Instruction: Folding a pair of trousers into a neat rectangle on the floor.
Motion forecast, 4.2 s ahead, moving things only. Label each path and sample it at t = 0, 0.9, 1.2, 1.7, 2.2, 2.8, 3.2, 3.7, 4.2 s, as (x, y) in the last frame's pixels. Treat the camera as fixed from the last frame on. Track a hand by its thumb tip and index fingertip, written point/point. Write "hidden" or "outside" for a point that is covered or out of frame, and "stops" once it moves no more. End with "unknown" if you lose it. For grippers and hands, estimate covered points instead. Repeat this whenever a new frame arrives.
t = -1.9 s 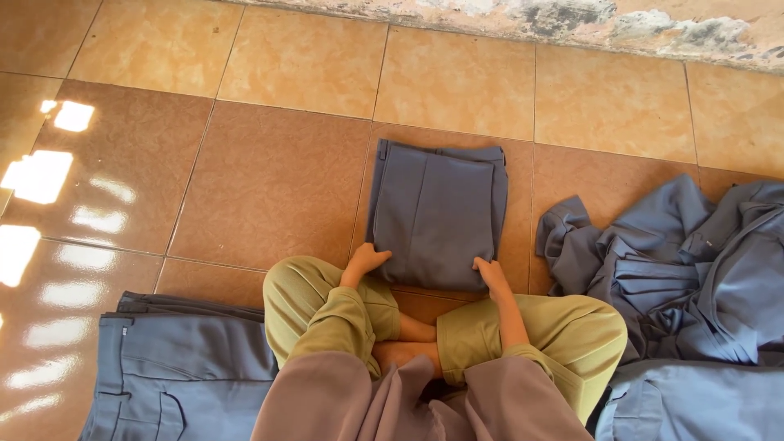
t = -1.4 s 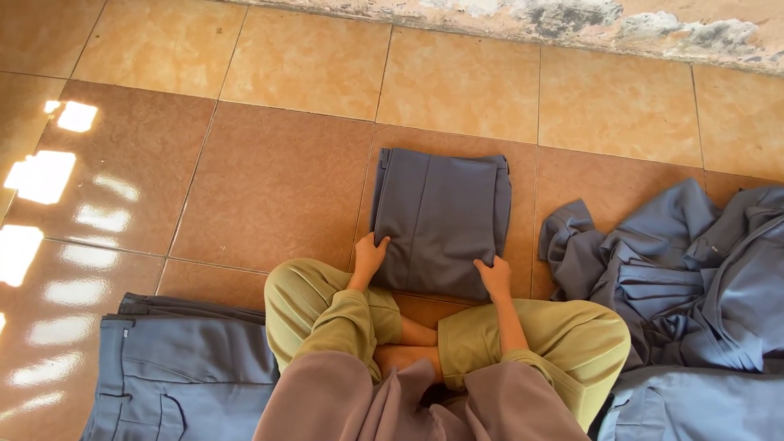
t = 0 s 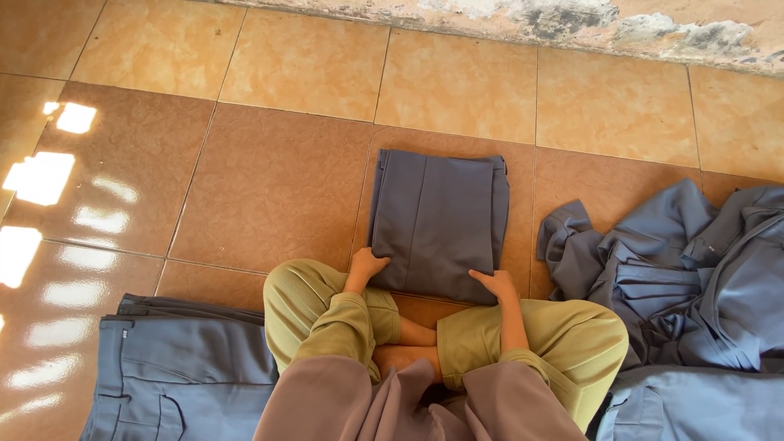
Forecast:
folded blue-grey trousers: (439, 225) (440, 202) (440, 203) (438, 211) (437, 211) (448, 204) (447, 204) (445, 203) (440, 208)
left hand: (388, 260)/(374, 255) (386, 241)/(372, 236) (384, 243)/(371, 234) (390, 255)/(379, 245) (430, 274)/(423, 243) (474, 264)/(455, 262) (403, 241)/(395, 236) (389, 240)/(373, 235) (371, 232)/(368, 229)
right hand: (467, 273)/(483, 278) (475, 253)/(476, 261) (476, 255)/(479, 254) (472, 257)/(492, 252) (470, 237)/(491, 224) (374, 250)/(377, 229) (471, 233)/(474, 226) (487, 258)/(507, 249) (483, 259)/(495, 250)

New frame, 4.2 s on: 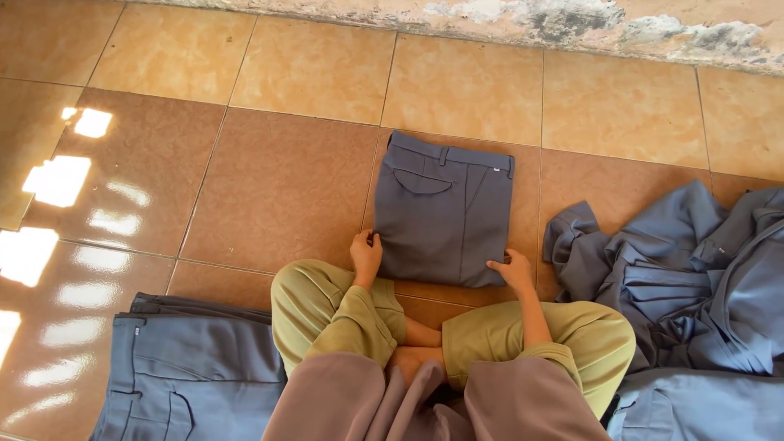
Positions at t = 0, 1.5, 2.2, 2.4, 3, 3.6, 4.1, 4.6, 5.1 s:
folded blue-grey trousers: (445, 211) (442, 216) (441, 215) (443, 216) (442, 231) (448, 227) (416, 208) (273, 239) (140, 348)
left hand: (376, 235)/(373, 232) (398, 249)/(379, 244) (388, 250)/(376, 249) (383, 242)/(370, 239) (391, 229)/(377, 236) (401, 214)/(391, 211) (349, 221)/(346, 211) (192, 309)/(197, 287) outside/(91, 432)
right hand: (488, 262)/(500, 253) (483, 265)/(503, 261) (487, 258)/(499, 259) (492, 257)/(509, 253) (488, 240)/(499, 243) (499, 219)/(506, 218) (483, 211)/(489, 202) (349, 210)/(351, 191) (214, 271)/(212, 261)

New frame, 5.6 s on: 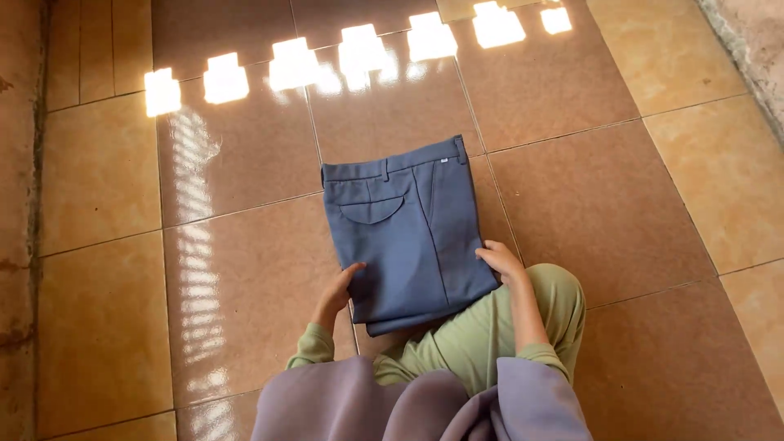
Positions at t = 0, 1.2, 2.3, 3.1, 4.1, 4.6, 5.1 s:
left hand: (369, 261)/(353, 262) (371, 266)/(365, 259) (406, 229)/(375, 199) (425, 233)/(408, 206) (654, 306)/(661, 258) outside outside
right hand: (472, 255)/(474, 251) (494, 248)/(497, 245) (431, 223)/(444, 193) (430, 234)/(439, 204) (720, 350)/(771, 343) outside outside

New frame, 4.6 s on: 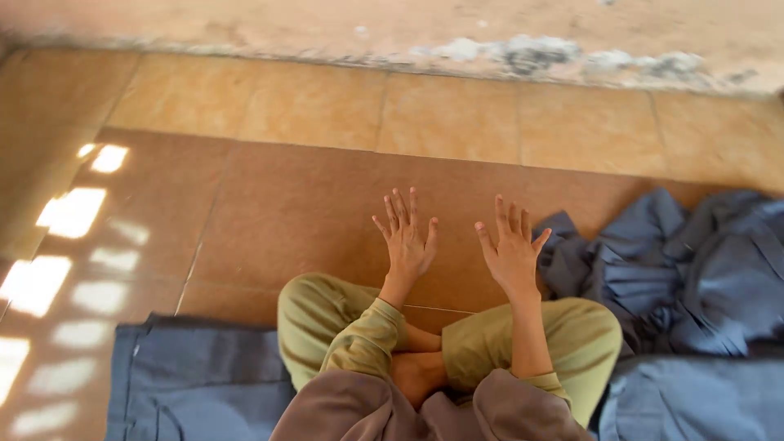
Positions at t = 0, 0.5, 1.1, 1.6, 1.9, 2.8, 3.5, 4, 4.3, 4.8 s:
crumpled blue-grey trousers: (698, 394) (698, 394) (698, 394) (743, 403) (717, 376) (598, 375) (636, 376) (649, 354) (616, 304) (495, 233)
left hand: (434, 222)/(412, 189) (579, 252)/(564, 213) (651, 385)/(669, 341) (629, 396)/(642, 390) (627, 366)/(642, 372) (577, 302)/(588, 307) (661, 371)/(641, 321) (645, 351)/(645, 344) (592, 305)/(594, 298) (442, 247)/(450, 225)
right hand: (478, 226)/(499, 197) (630, 277)/(668, 266) (685, 371)/(718, 383) (693, 413)/(663, 415) (685, 371)/(685, 366) (693, 395)/(687, 389) (684, 393)/(703, 420) (706, 388)/(726, 386) (672, 330)/(697, 313) (534, 247)/(554, 211)

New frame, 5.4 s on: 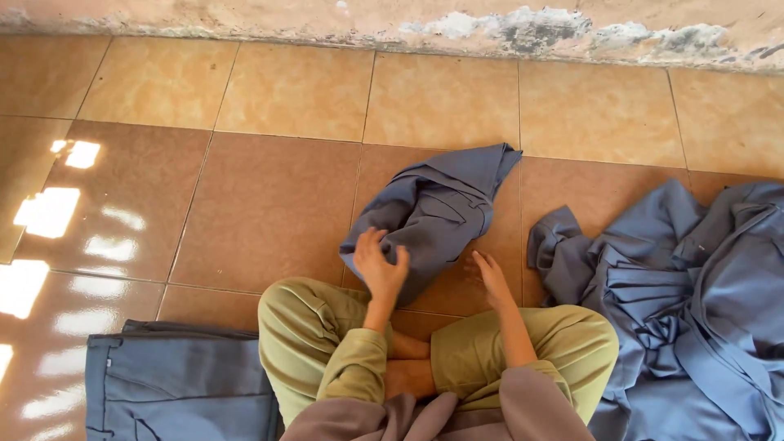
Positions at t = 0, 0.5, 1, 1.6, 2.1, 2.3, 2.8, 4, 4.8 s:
crumpled blue-grey trousers: (431, 218) (447, 235) (449, 237) (382, 235) (402, 247) (410, 249) (518, 239) (465, 220) (463, 229)
left hand: (402, 247)/(385, 230) (448, 316)/(460, 289) (434, 299)/(453, 264) (442, 282)/(406, 254) (431, 295)/(450, 280) (444, 310)/(466, 306) (456, 280)/(471, 262) (378, 261)/(374, 243) (389, 261)/(388, 253)
right hand: (471, 247)/(478, 251) (496, 234)/(496, 248) (509, 251)/(500, 239) (427, 309)/(419, 286) (471, 278)/(457, 240) (465, 266)/(463, 229) (522, 262)/(544, 249) (473, 260)/(489, 234) (495, 258)/(500, 260)

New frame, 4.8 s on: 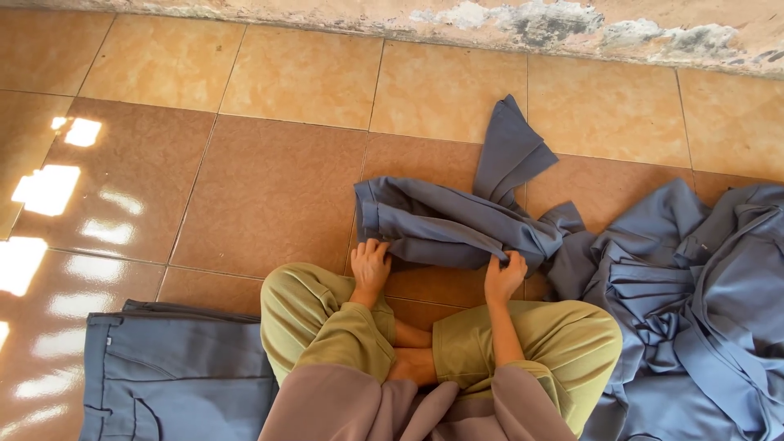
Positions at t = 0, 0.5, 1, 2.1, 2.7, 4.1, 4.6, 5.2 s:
crumpled blue-grey trousers: (466, 223) (462, 222) (460, 234) (463, 229) (461, 229) (460, 223) (450, 226) (434, 211)
left hand: (390, 254)/(390, 246) (394, 262)/(385, 246) (412, 274)/(421, 293) (375, 240)/(353, 244) (362, 244)/(367, 242) (377, 234)/(373, 247) (399, 223)/(391, 201) (342, 232)/(347, 200)
right hand: (496, 253)/(501, 255) (434, 244)/(448, 218) (440, 256)/(438, 243) (472, 251)/(479, 241) (486, 241)/(482, 235) (435, 281)/(444, 253) (471, 265)/(490, 249) (519, 229)/(513, 225)

